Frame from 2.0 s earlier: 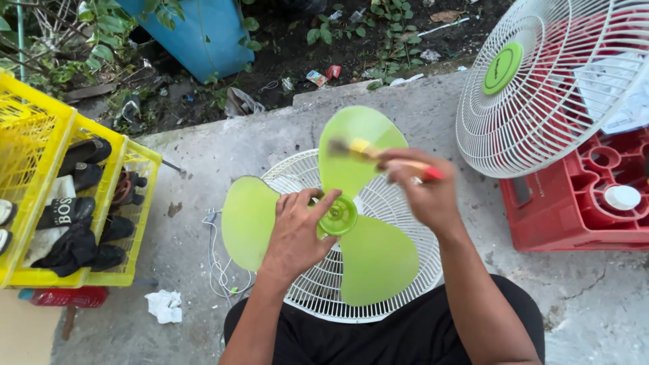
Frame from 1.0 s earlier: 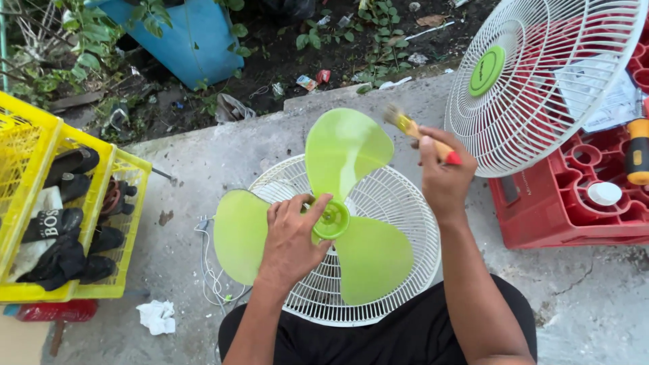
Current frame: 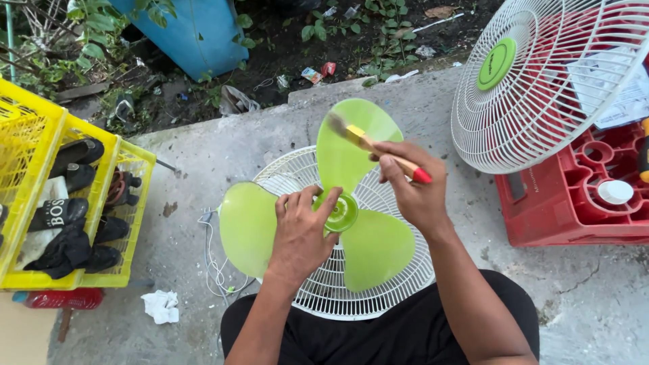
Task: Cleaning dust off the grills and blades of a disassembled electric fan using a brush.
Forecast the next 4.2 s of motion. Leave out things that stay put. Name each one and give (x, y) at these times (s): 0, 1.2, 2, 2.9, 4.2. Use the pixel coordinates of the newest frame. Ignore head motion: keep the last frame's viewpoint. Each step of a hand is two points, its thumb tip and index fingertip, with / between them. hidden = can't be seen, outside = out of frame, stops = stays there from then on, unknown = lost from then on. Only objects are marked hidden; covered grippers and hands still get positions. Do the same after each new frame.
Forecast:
green three-blade fan propeller: (337, 210) (334, 205) (332, 206) (309, 198) (333, 168)
wooden paintbrush with red tip: (379, 151) (373, 174) (386, 152) (403, 154) (446, 105)
left hand: (337, 234)/(339, 189) (326, 228)/(341, 187) (324, 228)/(338, 187) (311, 227)/(311, 177) (354, 190)/(308, 147)
right hand: (390, 152)/(387, 139) (386, 176)/(382, 163) (399, 156)/(393, 145) (403, 160)/(397, 156) (415, 142)/(434, 126)

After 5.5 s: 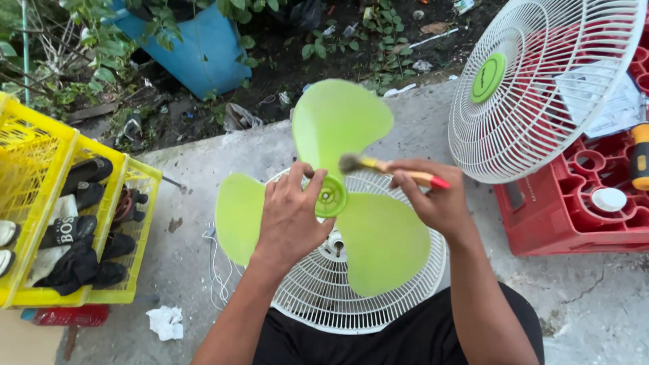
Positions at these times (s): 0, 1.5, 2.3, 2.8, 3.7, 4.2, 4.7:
green three-blade fan propeller: (326, 196) (302, 303) (279, 304) (262, 303) (297, 313) (287, 299) (291, 305)
wooden paintbrush with red tip: (394, 172) (333, 253) (364, 213) (381, 209) (362, 215) (321, 267) (337, 231)
left hand: (331, 218)/(323, 171) (300, 328)/(310, 281) (280, 332)/(284, 283) (270, 328)/(264, 281) (298, 335)/(302, 291) (296, 323)/(289, 276) (297, 329)/(295, 282)
right hand: (407, 169)/(401, 160) (343, 249)/(337, 240) (363, 214)/(357, 210) (375, 202)/(375, 203) (358, 213)/(355, 207) (329, 266)/(322, 258) (336, 239)/(332, 227)

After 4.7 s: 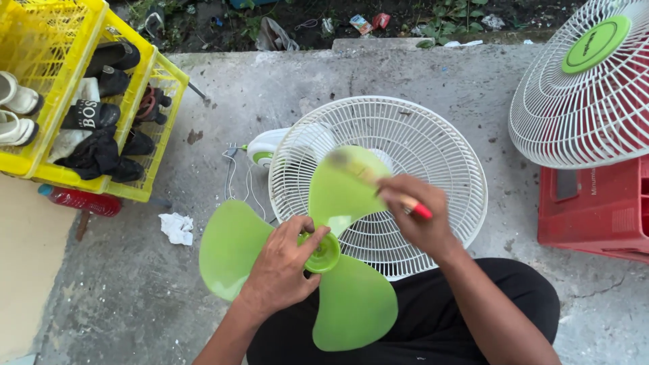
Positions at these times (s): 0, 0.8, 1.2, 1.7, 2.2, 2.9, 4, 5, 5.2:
green three-blade fan propeller: (317, 250) (305, 237) (297, 235) (282, 221) (309, 211) (329, 244) (301, 228) (322, 242) (304, 230)
wooden paintbrush with red tip: (381, 186) (390, 194) (403, 182) (458, 149) (406, 186) (406, 182) (409, 178) (414, 158) (395, 182)
left hand: (319, 275)/(326, 229) (307, 262)/(310, 215) (303, 261)/(300, 215) (293, 250)/(284, 199) (280, 216)/(321, 204) (300, 238)/(337, 232) (269, 230)/(308, 217) (291, 240)/(327, 231) (277, 236)/(311, 220)
right hand: (379, 194)/(377, 180) (397, 188)/(390, 185) (402, 181)/(397, 181) (465, 148)/(457, 141) (408, 189)/(405, 177) (407, 174)/(407, 169) (407, 178)/(407, 175) (403, 164)/(402, 159) (402, 180)/(397, 176)

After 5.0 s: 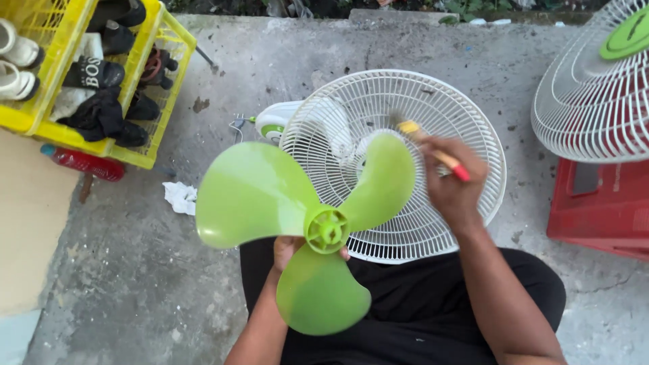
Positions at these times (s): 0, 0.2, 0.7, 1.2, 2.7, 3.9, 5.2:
green three-blade fan propeller: (328, 229) (310, 216) (289, 202) (286, 196) (315, 175) (294, 184) (272, 174)
wooden paintbrush with red tip: (431, 148) (408, 173) (384, 188) (437, 155) (392, 187) (396, 188) (392, 179)
left hand: (295, 225)/(332, 217) (282, 220)/(318, 206) (260, 203)/(293, 187) (256, 200)/(296, 182) (275, 190)/(281, 172) (261, 176)/(287, 156) (236, 175)/(253, 157)
right hand: (418, 154)/(418, 148) (416, 171)/(411, 167) (384, 188)/(383, 183) (430, 156)/(428, 155) (392, 185)/(388, 181) (411, 180)/(406, 178) (391, 187)/(387, 181)

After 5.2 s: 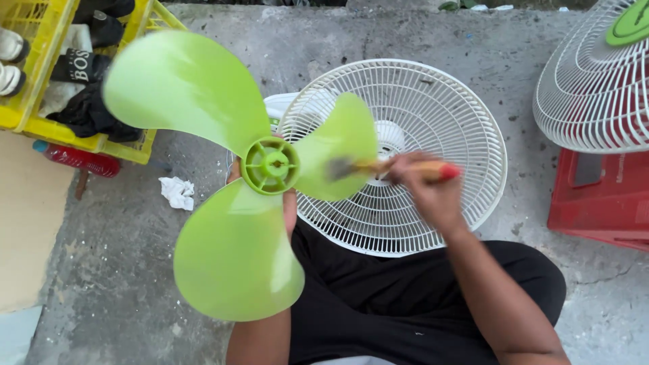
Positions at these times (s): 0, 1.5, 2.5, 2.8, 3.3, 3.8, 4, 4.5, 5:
green three-blade fan propeller: (271, 165) (266, 166) (209, 227) (212, 233) (219, 235) (223, 238) (224, 237) stops
wooden paintbrush with red tip: (393, 169) (401, 173) (431, 172) (424, 179) (426, 159) (437, 157) (423, 162) (420, 168) (427, 167)
left hand: (234, 166)/(250, 148) (236, 171)/(246, 147) (175, 199)/(178, 182) (177, 225)/(177, 208) (171, 237)/(166, 220) (172, 247)/(162, 230) (177, 247)/(165, 231) (187, 246)/(169, 231) (196, 242)/(171, 228)
right hand: (392, 177)/(388, 171) (407, 172)/(401, 167) (420, 168)/(427, 177) (415, 176)/(414, 175) (418, 158)/(420, 158) (425, 153)/(427, 155) (413, 166)/(415, 162) (416, 163)/(419, 161) (422, 162)/(423, 161)

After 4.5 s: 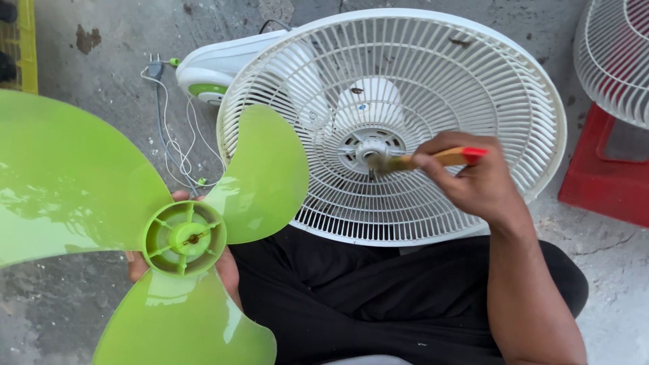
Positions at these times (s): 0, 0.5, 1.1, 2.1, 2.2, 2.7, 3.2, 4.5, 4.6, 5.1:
green three-blade fan propeller: (186, 239) (185, 241) (212, 250) (267, 238) (269, 234) (264, 237) (248, 227) (242, 247) (244, 249) (261, 267)
wooden paintbrush with red tip: (426, 159) (434, 156) (460, 181) (416, 256) (387, 282) (397, 301) (402, 292) (496, 254) (469, 283) (423, 276)
left hand: (137, 258)/(109, 242) (145, 260)/(107, 246) (219, 259)/(168, 253) (212, 247)/(230, 209) (217, 237)/(232, 200) (202, 259)/(205, 221) (190, 252)/(202, 207) (194, 256)/(215, 210) (186, 263)/(208, 209) (196, 274)/(231, 222)
right hand: (421, 153)/(424, 148) (428, 151)/(429, 146) (491, 160)/(473, 168) (434, 247)/(426, 245) (422, 276)/(416, 269) (401, 289)/(397, 289) (431, 285)/(420, 280) (457, 264)/(463, 236) (495, 310)/(479, 253) (469, 282)/(439, 261)

